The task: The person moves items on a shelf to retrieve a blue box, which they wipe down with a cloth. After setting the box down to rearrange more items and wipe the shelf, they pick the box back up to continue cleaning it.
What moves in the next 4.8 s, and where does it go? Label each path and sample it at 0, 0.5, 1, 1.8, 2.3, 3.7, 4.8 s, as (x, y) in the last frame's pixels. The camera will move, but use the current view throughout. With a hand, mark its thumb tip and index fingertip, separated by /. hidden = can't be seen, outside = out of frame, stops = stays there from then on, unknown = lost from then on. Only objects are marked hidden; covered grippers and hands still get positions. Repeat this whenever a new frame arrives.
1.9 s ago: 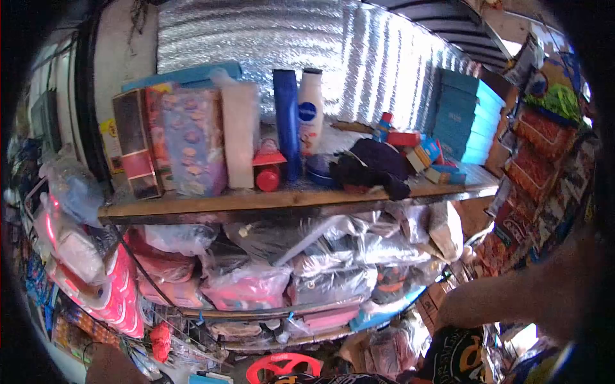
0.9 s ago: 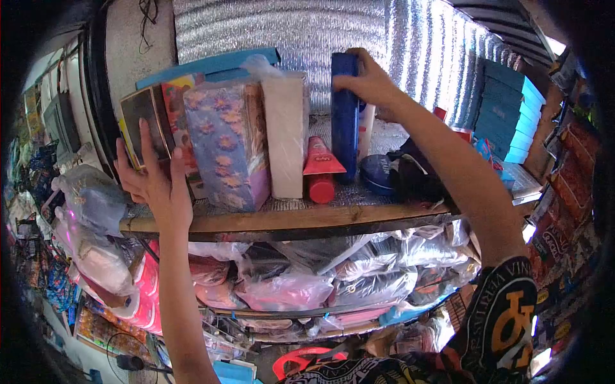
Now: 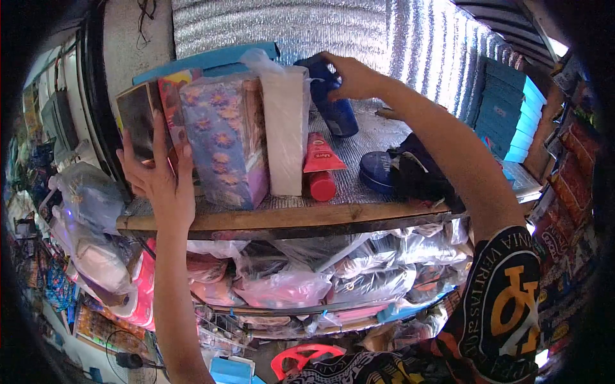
dark blue lotion bottle: (332, 101) (323, 127) (331, 134) stops
white Nivea lotion bottle: (332, 70) (322, 99) (327, 95) hidden hidden (326, 113) (326, 113)
light blue BEE box: (207, 61) (207, 61) (207, 61) (207, 61) (207, 61) hidden (415, 350)
blue floral box: (224, 142) (224, 142) (224, 142) (240, 137) (227, 146) stops
orange patterned box: (176, 117) (176, 117) (176, 117) (196, 131) (183, 131) stops
black and red gold-edged box: (149, 139) (152, 140) (155, 141) (169, 136) (157, 136) hidden (155, 148)
red lotion tube: (321, 155) (326, 148) (342, 165) stops
right hand: (328, 101)/(314, 58) (335, 143)/(302, 111) (332, 117)/(307, 96) (282, 117)/(282, 58) (289, 50)/(301, 45) unknown

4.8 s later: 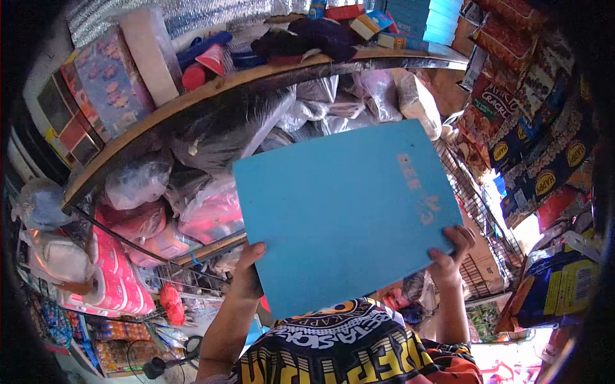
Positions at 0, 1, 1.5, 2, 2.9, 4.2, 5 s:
light blue BEE box: (346, 216) (265, 230) (265, 227) (283, 210) (260, 237) (303, 223) (265, 229)
round purple and black cloth: (322, 35) (315, 25) (385, 136) (251, 238) (316, 132) (229, 246) (247, 208)
left hand: (259, 245)/(277, 225) (224, 303)/(215, 278) (231, 281)/(225, 253) (259, 275)/(227, 252) (256, 295)/(211, 264) (189, 275)/(204, 257) (288, 235)/(245, 194)
right hand: (421, 250)/(427, 249) (327, 16)/(331, 10) (372, 128)/(383, 104) (261, 269)/(233, 230) (297, 158)/(299, 128) (384, 206)/(350, 207) (332, 263)/(321, 227)

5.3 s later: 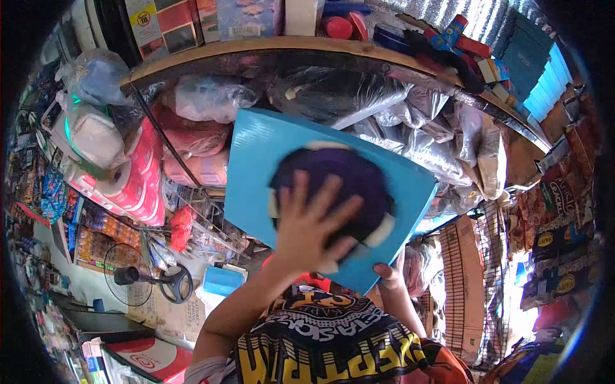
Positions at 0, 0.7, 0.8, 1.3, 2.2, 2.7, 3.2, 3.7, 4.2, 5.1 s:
light blue BEE box: (327, 197) (341, 176) (348, 181) (289, 188) (340, 187) (309, 200) (311, 216) (313, 205) (294, 193) (295, 206)
round purple and black cloth: (332, 200) (316, 218) (264, 193) (345, 189) (331, 217) (352, 205) (350, 220) (378, 203) (374, 170) (460, 103)
left hand: (347, 239)/(351, 197) (326, 264)/(336, 236) (291, 231)/(286, 198) (376, 245)/(393, 197) (347, 263)/(363, 238) (376, 256)/(392, 227) (240, 237)/(238, 223) (261, 251)/(260, 226) (258, 266)/(242, 238) (222, 284)/(225, 260)
right hand: (377, 267)/(383, 220) (383, 261)/(387, 223) (387, 266)/(390, 226) (347, 279)/(375, 223) (381, 257)/(387, 218) (384, 252)/(379, 214) (393, 241)/(381, 218) (391, 225)/(419, 185) (353, 209)/(369, 169) (461, 128)/(483, 103)

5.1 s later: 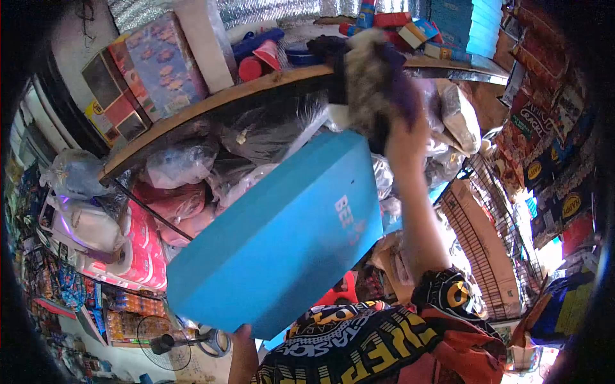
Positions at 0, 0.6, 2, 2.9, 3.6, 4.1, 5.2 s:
light blue BEE box: (279, 235) (253, 253) (209, 189) (505, 214) (447, 149) (423, 32) outside
round purple and black cloth: (375, 86) (281, 129) (324, 48) stops
left hand: (236, 322)/(234, 301) (238, 317)/(238, 297) (178, 315)/(170, 300) (326, 101)/(328, 67) (344, 64)/(352, 28) (354, 65)/(341, 16) (359, 65)/(324, 20)
right hand: (383, 110)/(395, 76) (287, 184)/(273, 146) (319, 21)/(327, 1) (531, 200)/(518, 181) (511, 199)/(504, 179) (490, 65)/(475, 57) unknown

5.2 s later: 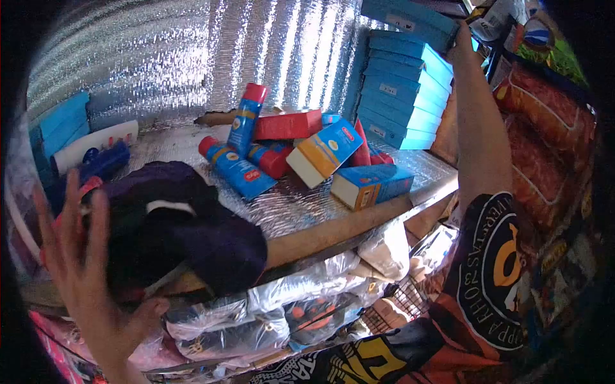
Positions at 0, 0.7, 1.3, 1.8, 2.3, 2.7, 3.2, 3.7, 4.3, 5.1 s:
left hand: (161, 288)/(93, 194) (155, 292)/(92, 197) (172, 298)/(108, 193) unknown
right hand: (453, 14)/(441, 20) (439, 18)/(446, 26) (428, 25)/(442, 25) (424, 31)/(432, 30) (417, 38)/(435, 42) (413, 35)/(433, 33) (358, 1)/outside unknown

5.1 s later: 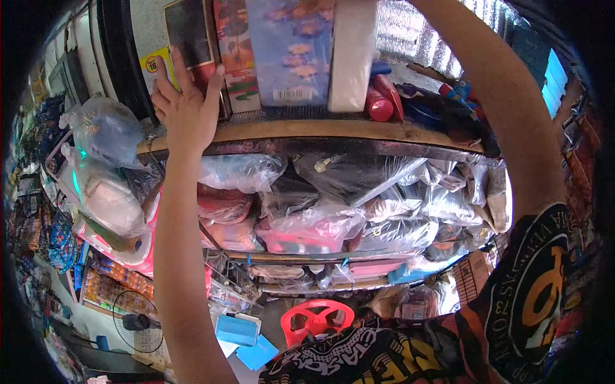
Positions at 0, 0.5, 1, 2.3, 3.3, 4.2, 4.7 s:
blue floral box: (290, 48) (401, 12) (402, 48) (408, 33) stops
white plastic-wrapped box: (353, 53) (433, 28) (429, 59) (439, 46) stops
orange patterned box: (237, 56) (237, 56) (237, 56) (440, 33) (467, 94) (445, 92) (445, 92)
black and red gold-edged box: (195, 58) (198, 61) (196, 59) (249, 43) (393, 67) (364, 49) (364, 49)
light blue flat box: (288, 19) (288, 19) (288, 19) (288, 19) (288, 19) (242, 31) (251, 17)
left hand: (225, 74)/(174, 50) (224, 74)/(173, 49) (223, 74)/(172, 49) (240, 59)/(202, 53) (369, 27)/(358, 35) (212, 80)/(185, 66) (215, 79)/(187, 64)
right hand: (300, 23)/outside outside (406, 35)/(413, 15) unknown

